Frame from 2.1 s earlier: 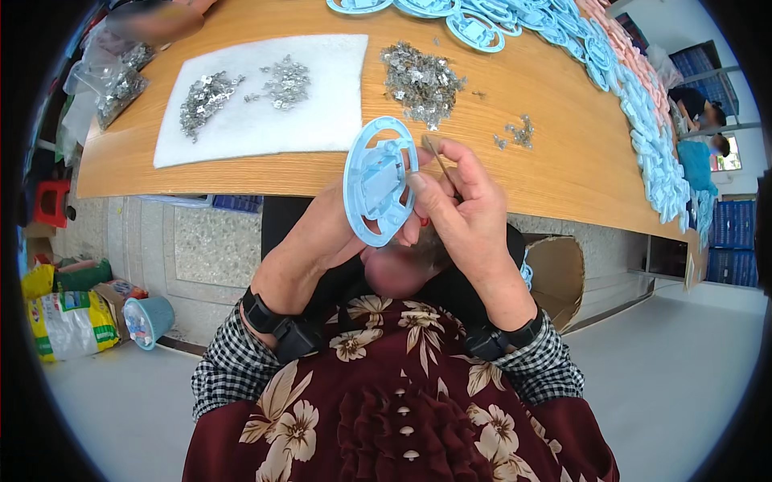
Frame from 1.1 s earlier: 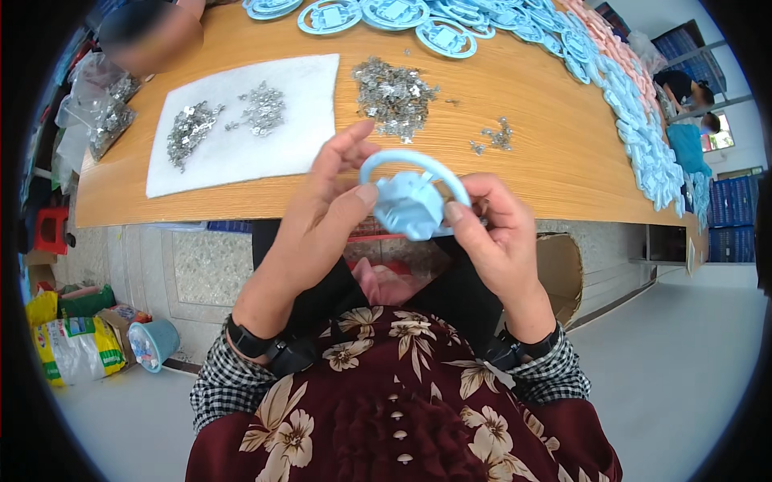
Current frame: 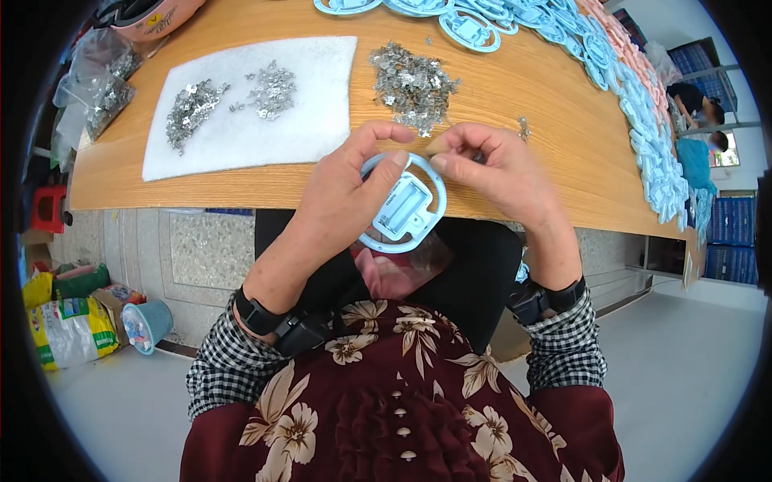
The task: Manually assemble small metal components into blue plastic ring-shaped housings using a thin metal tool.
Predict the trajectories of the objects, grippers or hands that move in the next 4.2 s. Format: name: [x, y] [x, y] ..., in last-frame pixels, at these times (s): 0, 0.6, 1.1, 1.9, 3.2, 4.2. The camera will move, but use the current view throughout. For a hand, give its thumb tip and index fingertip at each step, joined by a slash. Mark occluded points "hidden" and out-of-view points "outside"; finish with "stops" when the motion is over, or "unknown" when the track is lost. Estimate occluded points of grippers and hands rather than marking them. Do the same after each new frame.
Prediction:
blue plastic ring housing: [401, 202] [399, 207] [399, 208] [400, 199] [391, 183] [370, 173]
thin metal tool: [470, 109] [440, 145] [436, 143] [432, 161] [487, 156] [398, 162]
left hand: [401, 156]/[408, 155] [400, 158]/[396, 157] [399, 160]/[394, 161] [382, 150]/[391, 151] [370, 145]/[398, 144] [358, 154]/[346, 132]
right hand: [434, 162]/[438, 158] [419, 172]/[421, 171] [421, 165]/[426, 175] [433, 178]/[444, 171] [464, 164]/[450, 157] [412, 178]/[402, 160]

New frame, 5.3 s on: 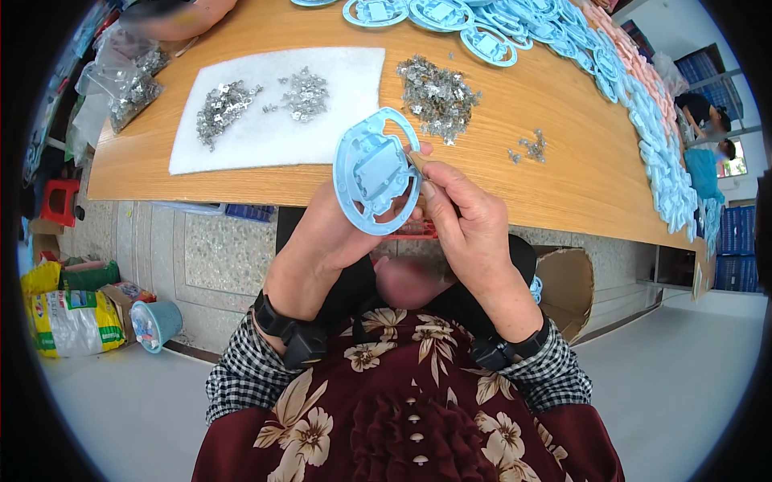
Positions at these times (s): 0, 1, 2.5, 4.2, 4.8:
blue plastic ring housing: [378, 171] [526, 260] hidden hidden hidden
blue plastic ring housing: [489, 46] [489, 46] [502, 220] [450, 210] [446, 212]
thin metal tool: [420, 174] hidden [554, 225] [493, 161] [511, 162]
small metal clip: hidden hidden hidden [478, 160] [482, 181]
left hand: [367, 150]/[411, 140] [498, 226]/[502, 215] [495, 189]/[499, 179] [467, 161]/[470, 169] [478, 179]/[468, 175]
right hand: [424, 192]/[417, 169] [545, 247]/[535, 254] [528, 237]/[516, 235] [493, 167]/[496, 157] [489, 186]/[489, 183]

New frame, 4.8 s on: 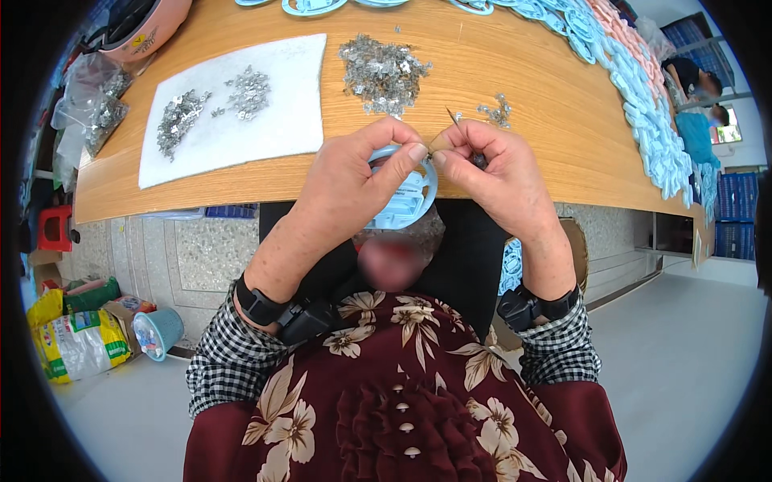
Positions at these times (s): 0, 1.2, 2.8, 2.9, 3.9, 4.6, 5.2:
blue plastic ring housing: [398, 190] [399, 179] [405, 180] [405, 181] [419, 205] [375, 173] [408, 173]
thin metal tool: [461, 130] hidden hidden hidden [470, 145] [413, 171] [413, 139]
left hand: [422, 152]/[414, 149] [400, 158]/[392, 138] [401, 153]/[389, 147] [401, 153]/[390, 147] [408, 176]/[415, 154] [384, 153]/[408, 136] [403, 170]/[420, 153]
right hand: [437, 158]/[440, 155] [448, 163]/[448, 154] [456, 171]/[442, 158] [456, 171]/[443, 159] [462, 166]/[456, 169] [422, 187]/[416, 163] [417, 233]/[435, 210]

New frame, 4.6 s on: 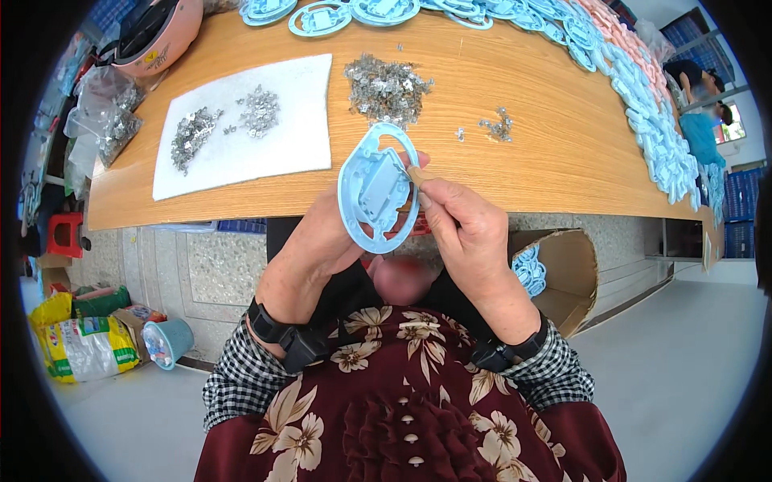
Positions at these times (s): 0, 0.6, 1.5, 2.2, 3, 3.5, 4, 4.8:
blue plastic ring housing: [379, 188] [409, 190] [393, 241] [412, 218] [412, 212] [417, 214] [415, 244] [421, 247]
thin metal tool: [416, 186] [416, 155] [416, 121] [454, 142] [411, 181] [451, 148] [493, 202] [529, 254]
small metal clip: hidden hidden [403, 135] [413, 158] hidden hidden hidden hidden
left hand: [387, 169]/[411, 151] [406, 184]/[423, 168] [357, 196]/[376, 180] [402, 162]/[403, 170] [371, 156]/[393, 151] [375, 161]/[399, 149] [371, 269]/[374, 249] [411, 236]/[413, 227]
right hand: [425, 201]/[418, 178] [420, 245]/[436, 222] [419, 131]/[420, 118] [426, 166]/[432, 163] [411, 184]/[417, 176] [433, 167]/[430, 170] [426, 241]/[413, 254] [514, 258]/[505, 257]

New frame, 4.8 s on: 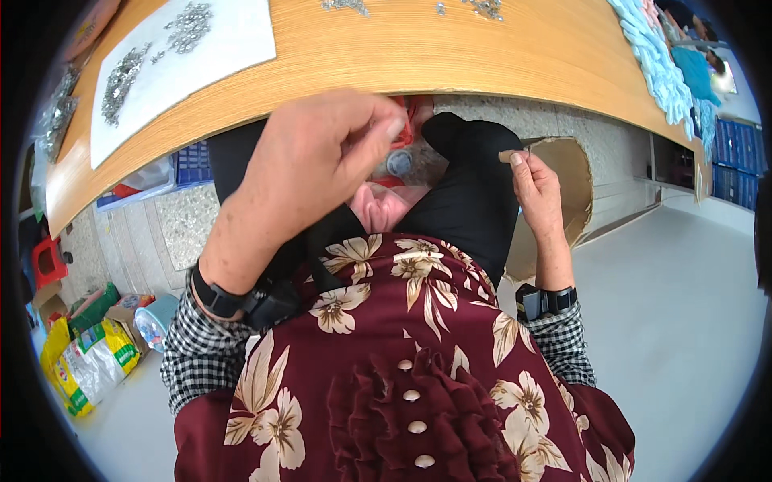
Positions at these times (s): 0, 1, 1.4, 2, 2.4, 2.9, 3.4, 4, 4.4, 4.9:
blue plastic ring housing: [399, 163] [399, 163] [399, 163] [399, 163] [399, 163] [399, 163] [399, 163] [399, 163] [366, 168] [377, 188]
thin metal tool: [528, 157] hidden hidden hidden hidden hidden [536, 202] [526, 240] [524, 254] [525, 248]
pink cloth: [384, 207] [384, 207] [384, 207] [384, 207] [384, 207] [384, 207] [384, 207] [384, 207] [394, 196] [404, 185]
left hand: [389, 126]/[391, 115] [433, 82]/[430, 69] [407, 108]/[418, 43] [342, 94]/[365, 16] [364, 82]/[412, 24] [443, 75]/[462, 28] [450, 168]/[452, 162] [395, 174]/[390, 178] [374, 177]/[354, 162] [383, 186]/[367, 185]
right hand: [512, 160]/[500, 160] [455, 136]/[454, 141] [404, 160]/[399, 166] [396, 153]/[389, 160] [428, 159]/[423, 160] [508, 163]/[500, 159] [522, 199]/[520, 188] [518, 231]/[513, 220] [515, 246]/[509, 237] [520, 237]/[505, 236]

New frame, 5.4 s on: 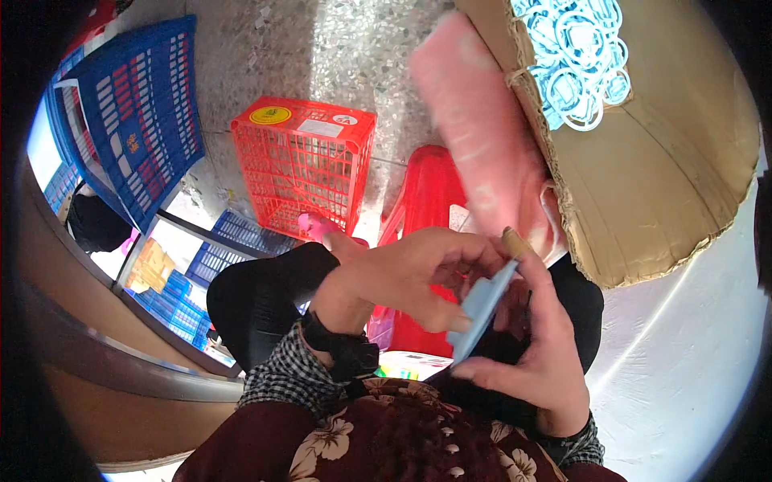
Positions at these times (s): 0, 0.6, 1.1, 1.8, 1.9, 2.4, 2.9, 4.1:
blue plastic ring housing: [482, 311] [468, 359] [466, 341] [470, 330] [470, 328] [449, 337] [364, 341] [355, 451]
pink cloth: [485, 139] [455, 268] [471, 214] [467, 217] [467, 213] [454, 220] [346, 199] [330, 420]
left hand: [473, 332]/[511, 276] [413, 304]/[450, 293] [409, 168]/[415, 163] [397, 168]/[398, 168] [400, 163]/[402, 162] [394, 154]/[392, 161] [337, 184]/[369, 167] [308, 385]/[310, 376]
right hand: [453, 373]/[506, 245] [453, 425]/[479, 303] [449, 430]/[470, 291] [450, 427]/[472, 285] [453, 430]/[472, 286] [423, 412]/[453, 282] [343, 346]/[333, 289] outside/[325, 431]

